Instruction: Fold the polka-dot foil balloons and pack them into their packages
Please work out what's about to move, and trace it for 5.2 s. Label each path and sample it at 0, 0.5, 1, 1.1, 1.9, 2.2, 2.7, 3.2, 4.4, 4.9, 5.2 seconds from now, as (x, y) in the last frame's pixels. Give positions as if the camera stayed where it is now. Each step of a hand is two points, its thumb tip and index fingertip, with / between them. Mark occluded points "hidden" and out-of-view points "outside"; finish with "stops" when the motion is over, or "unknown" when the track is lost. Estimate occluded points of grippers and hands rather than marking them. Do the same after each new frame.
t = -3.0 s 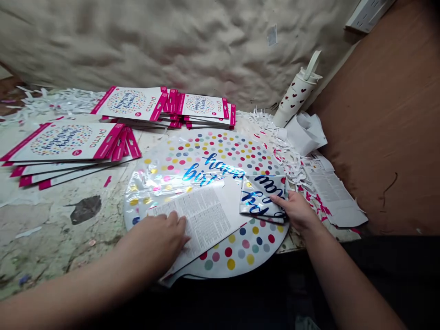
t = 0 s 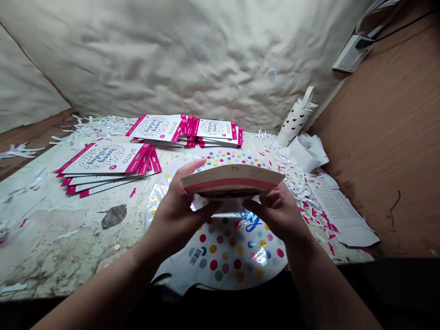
white and pink balloon package: (232, 186) (233, 241) (232, 241) (232, 241) (227, 220) (232, 228) (231, 204) (235, 195) (227, 200) (249, 214) (202, 200)
right hand: (248, 202)/(250, 178) (229, 217)/(224, 222) (230, 225)/(226, 230) (228, 228)/(225, 234) (246, 225)/(229, 213) (241, 254)/(232, 250) (245, 236)/(244, 238) (242, 224)/(232, 212) (247, 215)/(257, 220) (273, 217)/(278, 196) (255, 203)/(257, 184)

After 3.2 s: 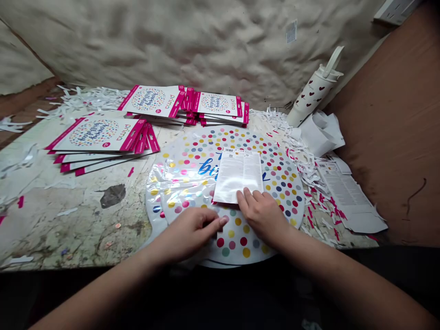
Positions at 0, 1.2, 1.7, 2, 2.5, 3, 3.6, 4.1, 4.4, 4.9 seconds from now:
white and pink balloon package: (239, 178) (233, 183) (265, 201) (213, 184) (94, 132) stops
left hand: (225, 216)/(222, 226) (224, 204)/(222, 193) (216, 211)/(233, 199) (161, 190)/(173, 172) (136, 158)/(146, 150) (218, 241)/(215, 242) (196, 223)/(202, 222) (172, 229)/(188, 190) (189, 214)/(193, 217) (161, 242)/(174, 241)
right hand: (245, 208)/(235, 196) (252, 200)/(262, 205) (284, 205)/(293, 181) (263, 188)/(266, 166) (254, 258)/(231, 243) (236, 266)/(235, 242) (221, 227)/(221, 231) (234, 226)/(232, 233) (228, 226)/(246, 230) (250, 199)/(249, 199)

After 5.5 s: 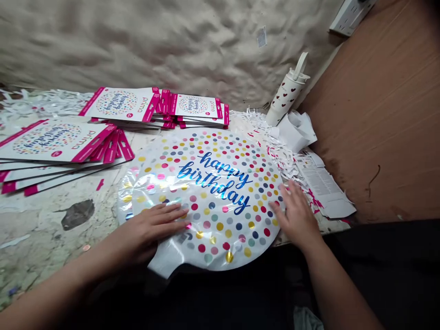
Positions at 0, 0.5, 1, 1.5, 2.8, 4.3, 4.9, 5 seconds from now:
polka-dot birthday foil balloon: (213, 188) (209, 189) (211, 159) (208, 164) (170, 163) (200, 207) (209, 210) (211, 211)
left hand: (163, 234)/(187, 224) (155, 232)/(178, 214) (157, 163)/(151, 166) (179, 205)/(181, 183) (191, 218)/(193, 217) (178, 158)/(178, 169) (227, 204)/(238, 190) (236, 209)/(244, 189)
right hand: (269, 206)/(277, 187) (284, 216)/(268, 200) (265, 158)/(268, 166) (211, 177)/(214, 157) (175, 191)/(159, 175) (232, 231)/(220, 232) (242, 225)/(230, 224) (246, 227)/(234, 226)

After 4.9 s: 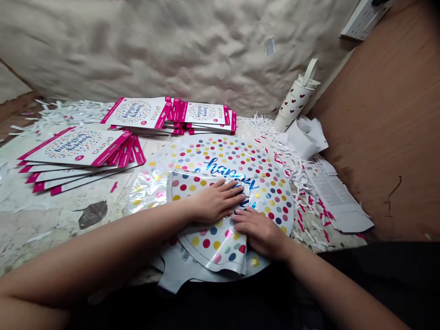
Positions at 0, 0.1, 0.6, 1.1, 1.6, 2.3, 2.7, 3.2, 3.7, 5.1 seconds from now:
polka-dot birthday foil balloon: (212, 217) (214, 218) (205, 205) (204, 207) (204, 202) (212, 210) (225, 231) (224, 199) (217, 197) (153, 184)
left hand: (231, 211)/(243, 198) (240, 217)/(249, 196) (174, 184)/(181, 172) (195, 254)/(207, 224) (213, 240)/(213, 213) (200, 226)/(208, 206) (207, 244)/(227, 231) (210, 205)/(205, 212) (202, 213)/(209, 204) (136, 211)/(153, 182)
right hand: (246, 234)/(234, 233) (250, 237)/(237, 235) (244, 201)/(248, 206) (244, 192)/(250, 201) (244, 187)/(243, 187) (239, 237)/(231, 227) (245, 239)/(228, 236) (240, 188)/(240, 191) (216, 200)/(217, 181) (258, 224)/(248, 215)

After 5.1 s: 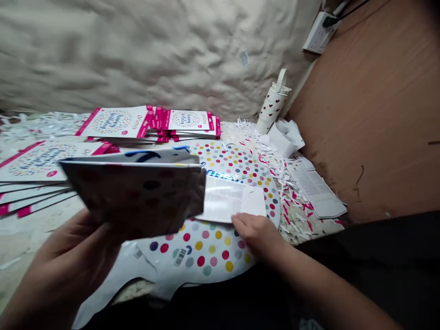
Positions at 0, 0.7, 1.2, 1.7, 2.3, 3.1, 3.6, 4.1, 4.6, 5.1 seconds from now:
polka-dot birthday foil balloon: (136, 192) (258, 198) (255, 195) (251, 205) (240, 203) (229, 157) hidden hidden hidden hidden
white and pink balloon package: (227, 202) (196, 226) (197, 239) (195, 242) (197, 241) (228, 164) (208, 191) (211, 228) (212, 233) (210, 216)
left hand: (119, 220)/(137, 191) (196, 245)/(190, 238) (224, 219)/(227, 216) (228, 221)/(228, 216) (228, 223)/(229, 216) (183, 187)/(175, 151) (189, 202)/(187, 180) (201, 223)/(196, 242) (203, 225)/(196, 250) (195, 221)/(196, 233)
right hand: (245, 222)/(236, 214) (262, 194)/(264, 189) (258, 193)/(260, 188) (254, 205)/(251, 199) (242, 189)/(244, 189) (243, 187)/(242, 178) (233, 181)/(234, 175) (207, 217)/(202, 221) (209, 221)/(204, 225) (261, 209)/(262, 186)

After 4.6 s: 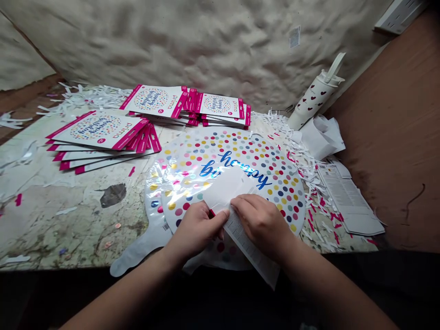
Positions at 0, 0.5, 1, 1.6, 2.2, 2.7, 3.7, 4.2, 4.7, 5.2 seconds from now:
white and pink balloon package: (241, 222) (237, 206) (223, 196) (224, 194) (226, 190) (223, 186) hidden (76, 124) (95, 126) (95, 126)
left hand: (232, 213)/(224, 235) (223, 206)/(222, 218) (201, 229)/(216, 223) (207, 219)/(212, 216) (215, 205)/(212, 207) (215, 208)/(213, 218) (215, 218)/(226, 191) (98, 142)/(115, 137) (217, 259)/(220, 268) (188, 218)/(207, 205)
right hand: (239, 209)/(232, 213) (290, 208)/(294, 185) (249, 227)/(236, 221) (235, 230)/(221, 216) (229, 224)/(222, 213) (224, 219)/(218, 199) (293, 193)/(295, 176) (240, 267)/(228, 230) (258, 255)/(249, 258) (254, 236)/(246, 241)

